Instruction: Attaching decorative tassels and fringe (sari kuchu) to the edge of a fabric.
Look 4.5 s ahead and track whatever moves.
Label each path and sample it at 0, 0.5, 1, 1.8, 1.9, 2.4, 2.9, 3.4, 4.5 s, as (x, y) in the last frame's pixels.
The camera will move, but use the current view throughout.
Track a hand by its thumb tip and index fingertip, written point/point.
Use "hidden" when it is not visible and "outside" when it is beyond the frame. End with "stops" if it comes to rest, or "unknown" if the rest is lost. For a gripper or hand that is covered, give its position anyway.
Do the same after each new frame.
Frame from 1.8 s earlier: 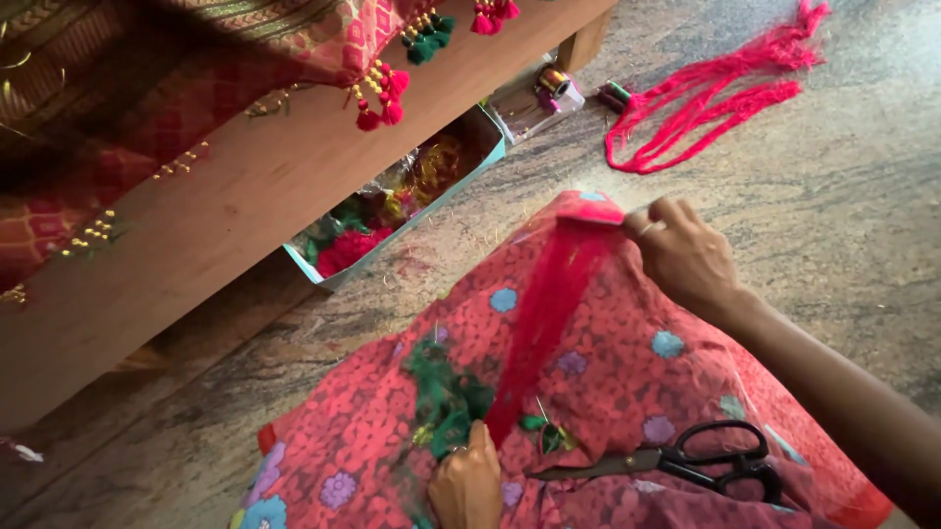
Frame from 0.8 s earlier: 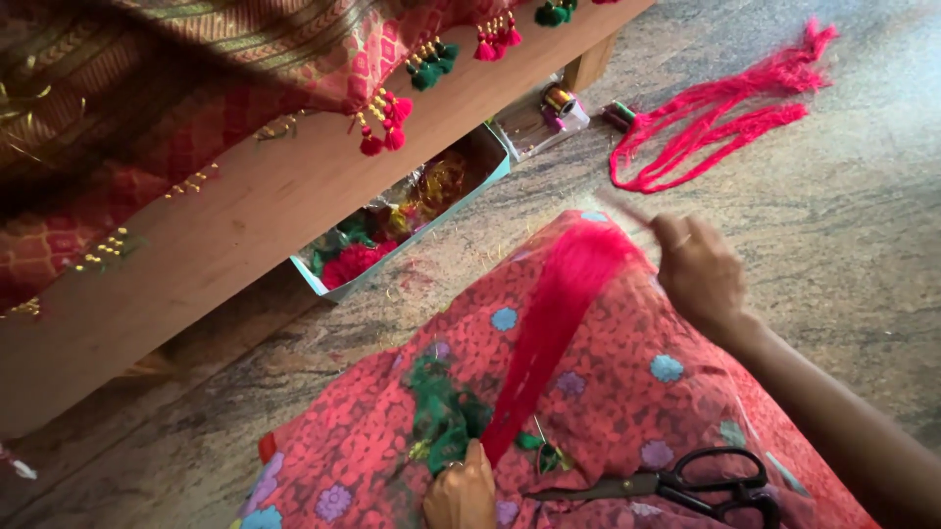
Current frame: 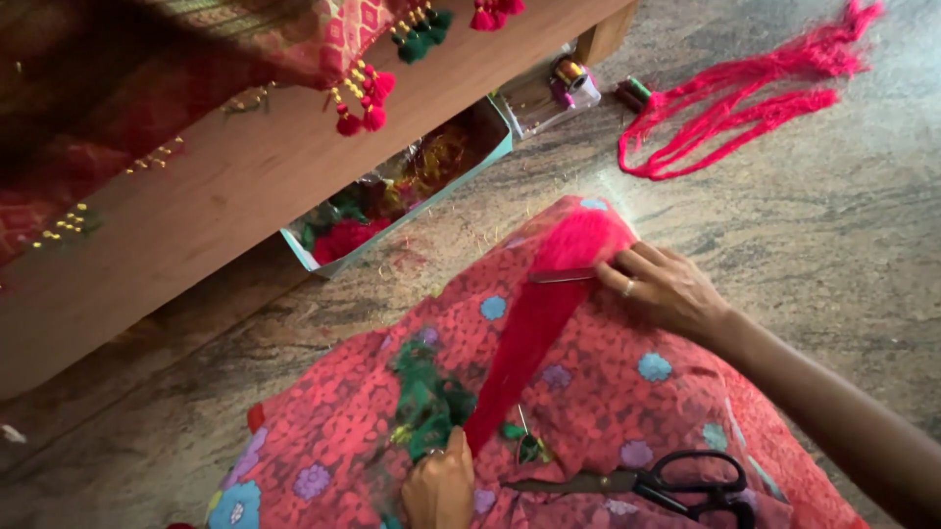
red silk thread bundle: (535, 320) (533, 312) (533, 310) (534, 326) (534, 328) (532, 331) (537, 330) (531, 324) (564, 430)
brown comb: (570, 275) (624, 199) (606, 270) (570, 244) (562, 250) (581, 245) (608, 203) (598, 269) outside
left hand: (460, 442)/(456, 428) (460, 442)/(455, 427) (459, 444)/(454, 425) (448, 466)/(442, 434) (449, 467)/(442, 435) (446, 467)/(440, 435) (448, 469)/(443, 431) (448, 476)/(440, 439) (524, 337)/(549, 306)
right hand: (624, 274)/(610, 249) (645, 224)/(649, 218) (643, 272)/(635, 272) (592, 277)/(591, 243) (603, 286)/(597, 249) (629, 261)/(617, 238) (629, 245)/(621, 231) (648, 271)/(627, 250) (574, 235)/(544, 233)

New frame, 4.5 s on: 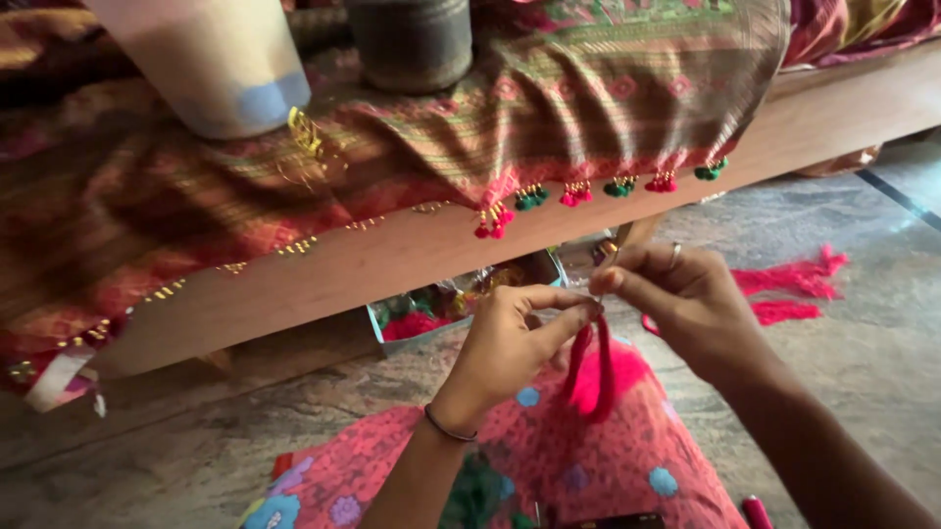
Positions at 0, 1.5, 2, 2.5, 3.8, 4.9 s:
red silk thread bundle: (595, 367) (576, 346) (573, 235) (669, 223) (548, 319) hidden
long metal needle: (600, 298) (556, 222) hidden hidden (493, 276) hidden
left hand: (588, 312)/(598, 309) (555, 286)/(563, 271) (576, 331)/(587, 322) (543, 381)/(551, 380) (476, 224)/(481, 221) (469, 232)/(469, 232)
right hand: (613, 280)/(599, 280) (553, 195)/(550, 197) unknown

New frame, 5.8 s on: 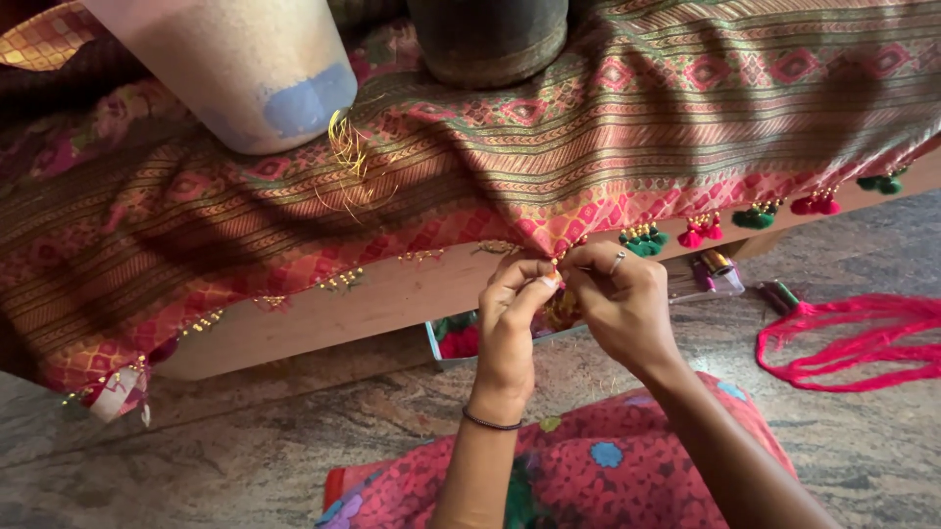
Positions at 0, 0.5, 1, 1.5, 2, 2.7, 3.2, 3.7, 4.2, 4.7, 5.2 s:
red silk thread bundle: hidden (673, 406) (655, 397) hidden hidden (587, 320) (617, 355) (594, 360) (635, 359) (620, 351) (634, 353)
long metal needle: hidden (568, 272) (610, 282) (608, 279) (606, 277) hidden hidden hidden hidden hidden hidden
left hand: (547, 282)/(556, 275) (544, 276)/(539, 280) (546, 280)/(539, 284) (546, 278)/(540, 284) (548, 277)/(543, 282) (565, 272)/(555, 268) (593, 276)/(604, 246) (569, 335)/(552, 310) (569, 271)/(564, 268) (561, 268)/(559, 268) (557, 267)/(559, 265)
right hand: (571, 267)/(568, 263) (587, 286)/(585, 272) (581, 279)/(575, 273) (579, 274)/(574, 271) (574, 271)/(569, 268) (578, 263)/(569, 250) (609, 252)/(603, 246) (588, 301)/(592, 273) (622, 303)/(614, 294) (602, 284)/(595, 273) (591, 272)/(583, 258)

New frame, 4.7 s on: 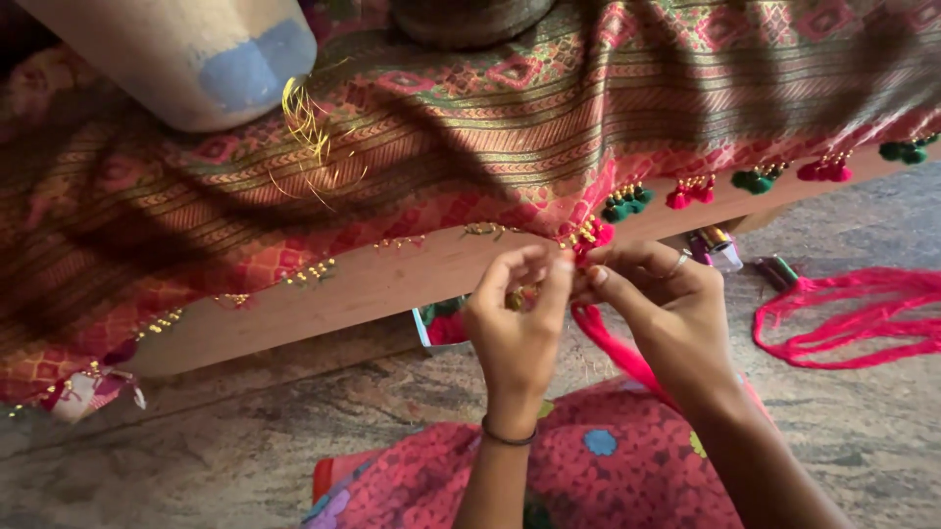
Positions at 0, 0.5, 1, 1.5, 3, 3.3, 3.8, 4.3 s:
red silk thread bundle: (617, 350) (632, 351) (613, 334) (585, 301) (638, 367) (678, 383) (685, 382) (684, 377)
long metal needle: hidden hidden hidden hidden hidden (600, 241) (634, 259) (627, 263)
left hand: (552, 256)/(550, 256) (548, 256)/(550, 253) (563, 262)/(560, 261) (565, 252)/(570, 255) (550, 250)/(556, 242) (549, 250)/(552, 246) (554, 251)/(563, 247) (555, 257)/(565, 255)
right hand: (598, 275)/(590, 261) (586, 261)/(577, 245) (581, 264)/(581, 258) (590, 247)/(594, 238) (615, 288)/(610, 265) (613, 268)/(609, 248) (599, 254)/(593, 246) (589, 262)/(583, 253)

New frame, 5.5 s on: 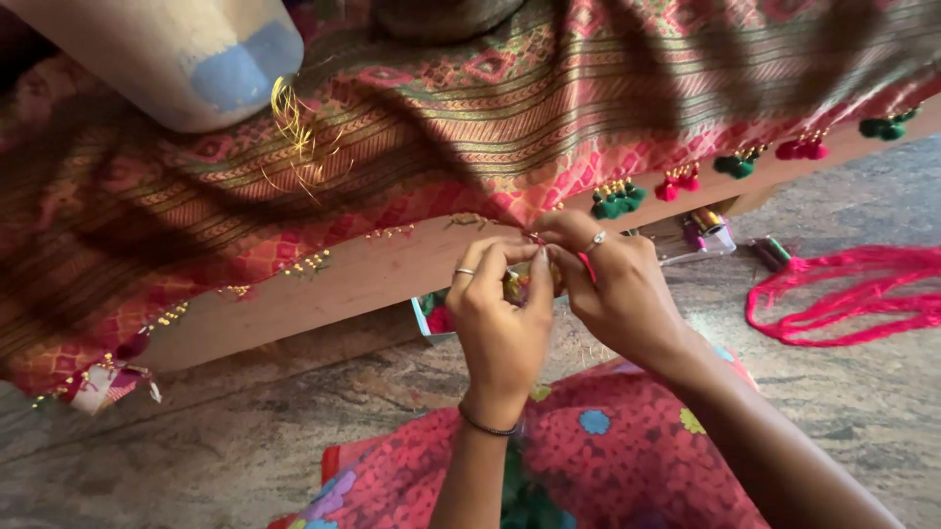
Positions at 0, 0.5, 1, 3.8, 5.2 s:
red silk thread bundle: (588, 267) (609, 360) (617, 372) (571, 382) (564, 342)
left hand: (539, 254)/(530, 251) (558, 247)/(555, 219) (531, 226)/(554, 215) (527, 257)/(515, 257) (523, 233)/(529, 238)
right hand: (558, 248)/(549, 222) (564, 230)/(566, 216) (549, 193)/(547, 193) unknown

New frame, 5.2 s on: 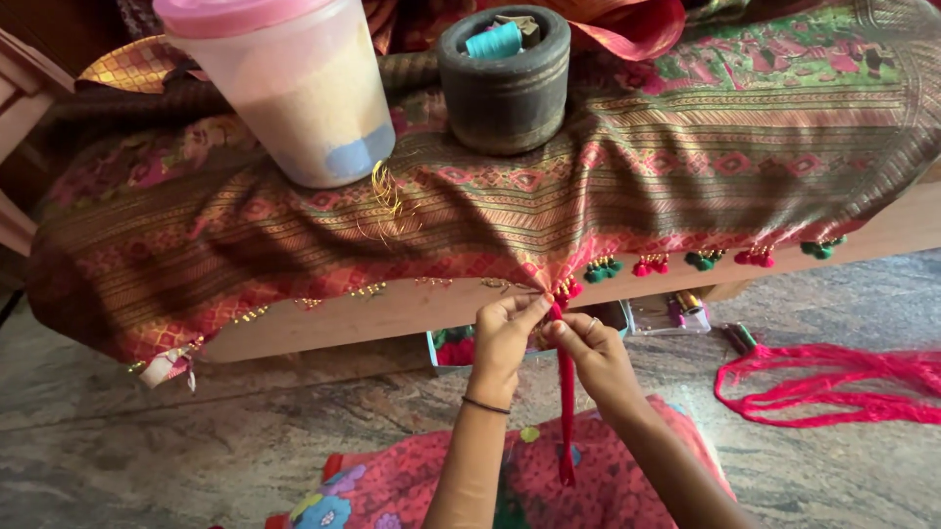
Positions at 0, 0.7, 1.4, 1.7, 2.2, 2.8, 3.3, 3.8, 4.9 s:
red silk thread bundle: (568, 389) (566, 391) (608, 338) (614, 300) (555, 356) (543, 382) (563, 368) (545, 356) (551, 328)
long metal needle: hidden hidden hidden hidden hidden (563, 452) (546, 430) hidden (539, 386)
left hand: (545, 299)/(549, 303) (540, 304)/(546, 312) (536, 304)/(542, 304) (535, 303)/(539, 302) (530, 308)/(541, 298) (527, 315)/(545, 316) (535, 301)/(552, 297) (550, 312)/(552, 308) (543, 288)/(563, 287)
right hand: (558, 327)/(545, 329) (562, 323)/(546, 332) (623, 341)/(614, 376) (606, 278)/(600, 310) (575, 419)/(578, 393) (533, 296)/(526, 301) (553, 319)/(536, 322) (564, 308)/(552, 294) outside

